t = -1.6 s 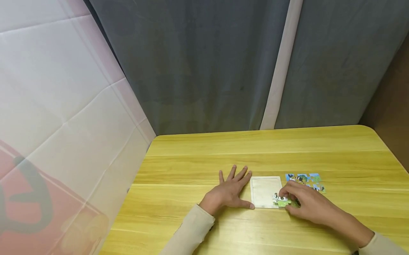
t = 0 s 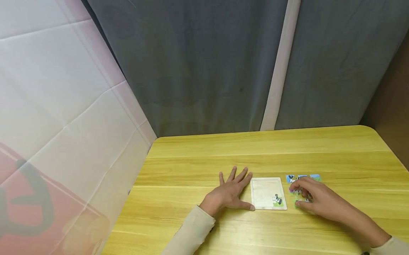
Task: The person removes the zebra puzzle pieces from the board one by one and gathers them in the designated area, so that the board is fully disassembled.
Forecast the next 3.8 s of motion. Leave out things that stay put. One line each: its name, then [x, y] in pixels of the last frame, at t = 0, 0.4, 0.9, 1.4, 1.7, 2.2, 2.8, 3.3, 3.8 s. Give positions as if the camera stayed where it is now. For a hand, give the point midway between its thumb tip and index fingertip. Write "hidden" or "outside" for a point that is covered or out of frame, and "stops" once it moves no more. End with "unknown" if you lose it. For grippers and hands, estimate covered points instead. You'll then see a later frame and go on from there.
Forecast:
green zebra puzzle corner piece: [277, 200] [277, 200] [278, 201] [278, 201] [278, 201] [278, 201] [303, 194] [325, 201] [326, 203]

